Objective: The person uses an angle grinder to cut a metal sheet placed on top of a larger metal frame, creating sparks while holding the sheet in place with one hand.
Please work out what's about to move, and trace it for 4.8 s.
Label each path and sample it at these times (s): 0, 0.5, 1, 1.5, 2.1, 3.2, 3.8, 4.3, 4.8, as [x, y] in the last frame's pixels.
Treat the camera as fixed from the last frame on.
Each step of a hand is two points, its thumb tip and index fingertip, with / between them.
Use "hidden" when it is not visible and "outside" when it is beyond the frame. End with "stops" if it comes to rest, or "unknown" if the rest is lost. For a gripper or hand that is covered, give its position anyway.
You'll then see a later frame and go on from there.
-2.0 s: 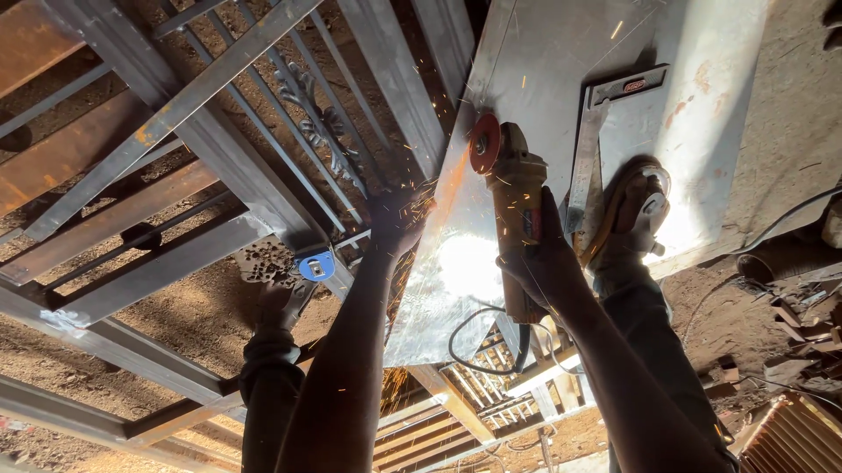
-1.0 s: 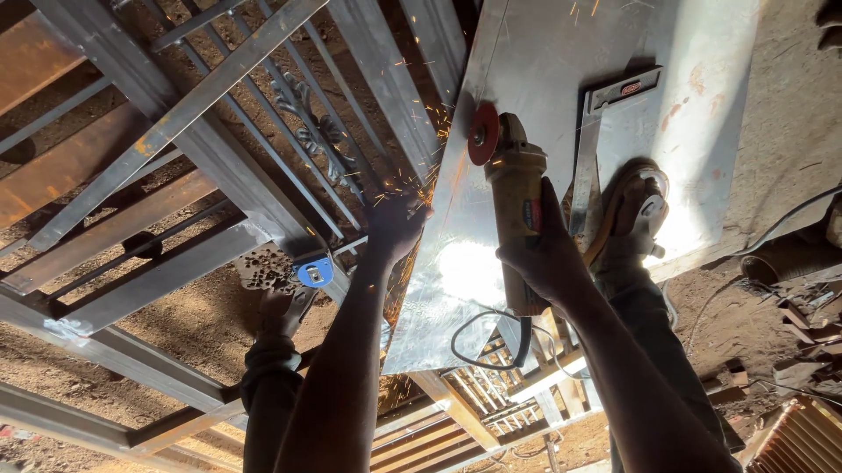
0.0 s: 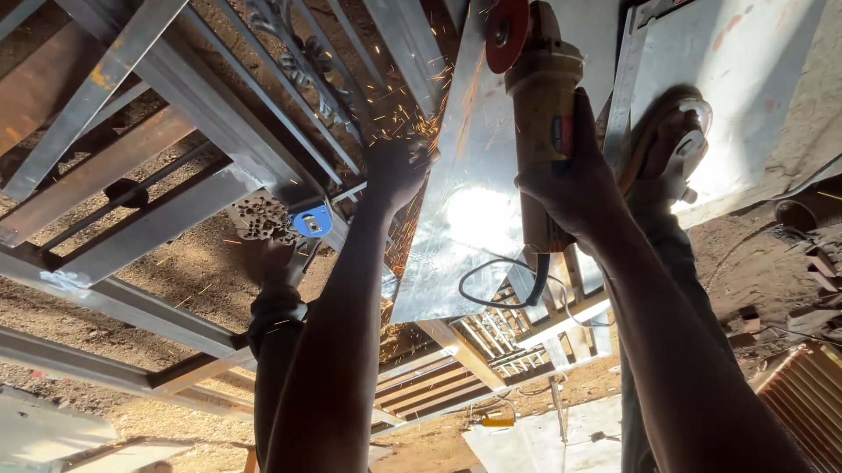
yellow angle grinder: [542, 116] [557, 103] [561, 89] [559, 93] [566, 64] [572, 51] [581, 28] [583, 17] [584, 3]
long grey metal sheet: [493, 138] [501, 126] [505, 123] [501, 125] [500, 121] [509, 112] [514, 112] [516, 110] [518, 106]
left hand: [435, 152]/[433, 153] [439, 159]/[430, 158] [440, 162]/[435, 156] [440, 163]/[437, 163] [441, 170]/[434, 165] [438, 171]/[436, 176] [445, 173]/[442, 176] [445, 177]/[444, 179] [448, 177]/[447, 181]
right hand: [524, 183]/[580, 88] [535, 173]/[594, 72] [543, 166]/[601, 63] [538, 165]/[594, 62] [545, 144]/[611, 36] [549, 131]/[611, 13] [553, 111]/outside [558, 105]/outside [562, 90]/outside

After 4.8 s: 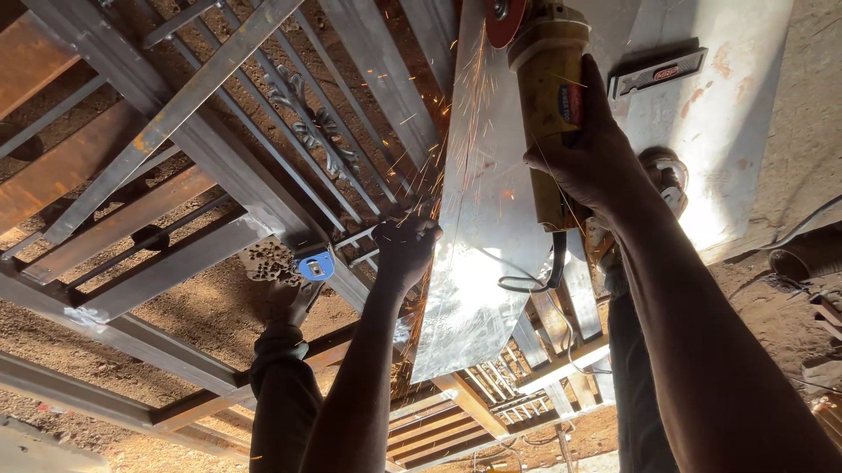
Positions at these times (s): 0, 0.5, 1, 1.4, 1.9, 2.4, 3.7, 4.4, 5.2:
yellow angle grinder: [550, 87] [552, 77] [545, 77] [552, 65] [567, 215] [504, 237] [506, 226] [502, 236] [524, 255]
long grey metal sheet: [503, 164] [505, 161] [504, 162] [503, 158] [497, 169] [462, 195] [471, 192] [467, 197] [461, 207]
left hand: [439, 226]/[439, 229] [439, 233]/[435, 233] [441, 232]/[436, 234] [438, 228]/[435, 228] [430, 181]/[424, 185] [427, 171]/[425, 173] [426, 174]/[428, 174] [425, 181]/[428, 176] unknown
right hand: [533, 157]/[587, 54] [532, 151]/[590, 41] [532, 153]/[584, 35] [538, 145]/[592, 30] [553, 269]/[595, 186] [492, 285]/[530, 208] [492, 275]/[521, 197] [490, 286]/[527, 208] [509, 307]/[550, 232]

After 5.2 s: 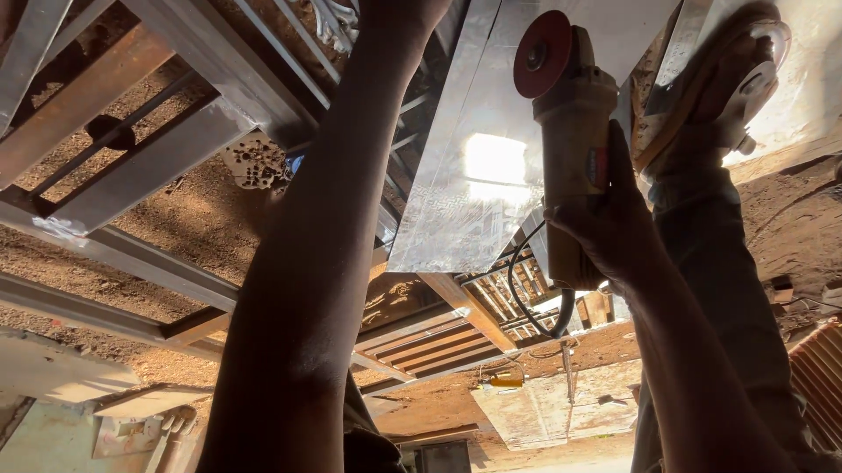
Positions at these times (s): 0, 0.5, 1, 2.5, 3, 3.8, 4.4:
yellow angle grinder: [574, 151] [538, 142] [538, 131] [518, 220] [704, 255] outside hidden
long grey metal sheet: [496, 93] [495, 97] [501, 91] [555, 41] [535, 0] stops
right hand: [551, 216]/[609, 121] [513, 202]/[553, 113] [513, 196]/[552, 101] [510, 278]/[538, 183] [679, 320]/[716, 223] outside outside

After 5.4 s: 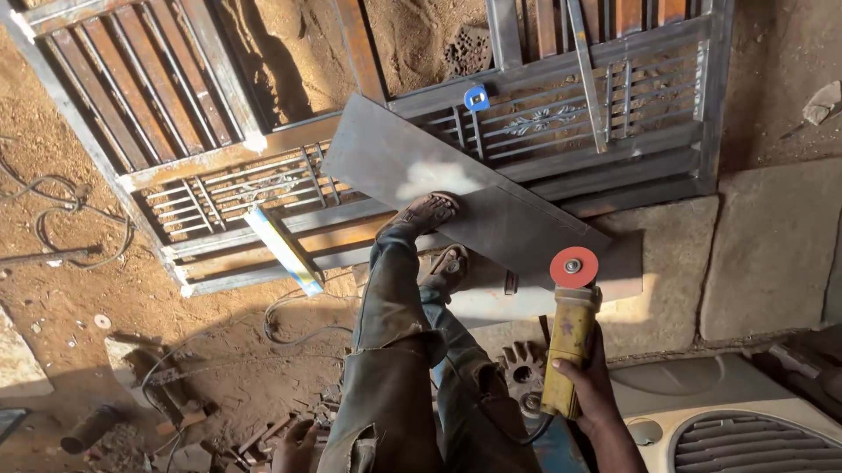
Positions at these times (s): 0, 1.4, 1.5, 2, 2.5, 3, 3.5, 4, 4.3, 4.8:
yellow angle grinder: [571, 335] [421, 167] [411, 144] [375, 98] [373, 98] [373, 102] stops
long grey metal sheet: [454, 191] [454, 191] [454, 191] [454, 191] [454, 191] [454, 191] [461, 175] stops
left hand: [321, 415]/[316, 409] [404, 302]/[405, 298] [419, 297]/[416, 292] [443, 286]/[439, 278] [435, 283]/[433, 276] [386, 243]/[373, 229] [388, 189]/[378, 174] stops
right hand: [556, 362]/[582, 319] [438, 199]/[424, 142] [426, 174]/[411, 121] [390, 124]/[374, 71] [388, 124]/[369, 72] [389, 128]/[369, 76] [392, 126]/[370, 75] [389, 128]/[366, 77] [390, 127]/[368, 77] [392, 131]/[372, 80]

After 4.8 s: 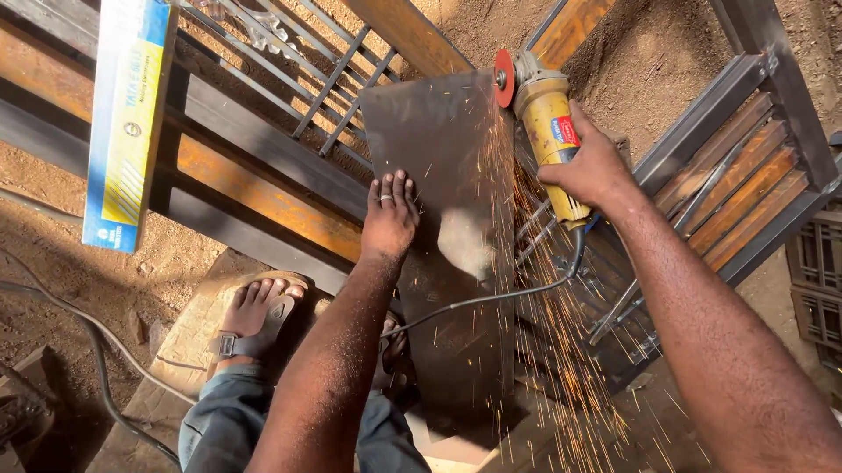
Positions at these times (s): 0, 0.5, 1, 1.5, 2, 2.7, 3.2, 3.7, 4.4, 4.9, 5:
yellow angle grinder: [550, 131] [552, 144] [551, 150] [553, 163] [551, 172] [551, 192] [551, 201] [551, 212] [548, 242] [548, 241] [548, 234]
long grey metal sheet: [445, 246] [444, 244] [444, 245] [445, 246] [445, 243] [449, 242] [452, 239] [453, 250] [452, 264] stops
left hand: [402, 206]/[405, 179] [401, 204]/[404, 176] [401, 207]/[404, 177] [401, 205]/[404, 176] [401, 208]/[404, 178] [403, 207]/[405, 178] [401, 213]/[408, 177] [398, 229]/[407, 187] [402, 247]/[411, 211] [403, 254]/[413, 219] [402, 257]/[413, 220]
right hand: [542, 182]/[581, 99] [543, 192]/[582, 110] [543, 200]/[581, 117] [542, 210]/[580, 127] [542, 222]/[580, 141] [544, 240]/[578, 160] [543, 248]/[577, 172] [544, 257]/[578, 183] [545, 283]/[571, 211] [543, 282]/[571, 211] [542, 277]/[573, 204]

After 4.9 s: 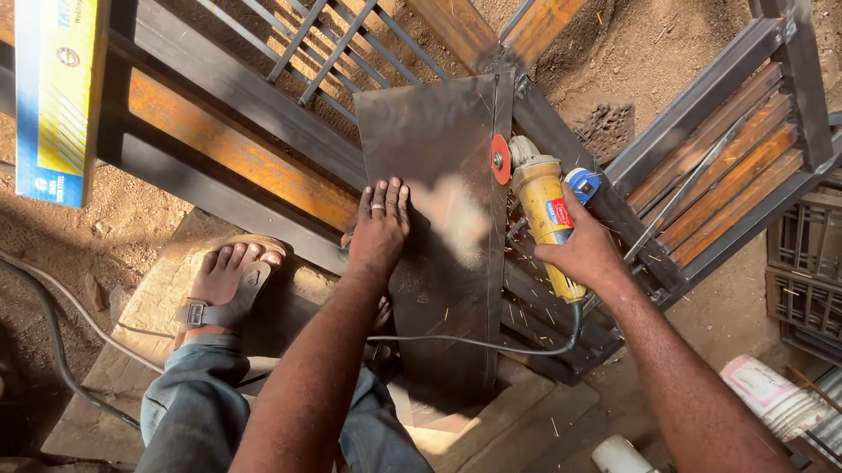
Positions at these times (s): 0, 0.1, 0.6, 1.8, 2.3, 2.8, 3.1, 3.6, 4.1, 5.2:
yellow angle grinder: [546, 210] [546, 203] [549, 187] [544, 208] [544, 216] [543, 225] [542, 230] [541, 238] [543, 251] [542, 265]
right hand: [538, 254]/[572, 179] [538, 248]/[574, 171] [539, 232]/[576, 155] [537, 250]/[572, 176] [537, 261]/[570, 189] [536, 268]/[567, 195] [537, 274]/[567, 202] [536, 281]/[566, 210] [537, 294]/[566, 223] [535, 307]/[564, 239]

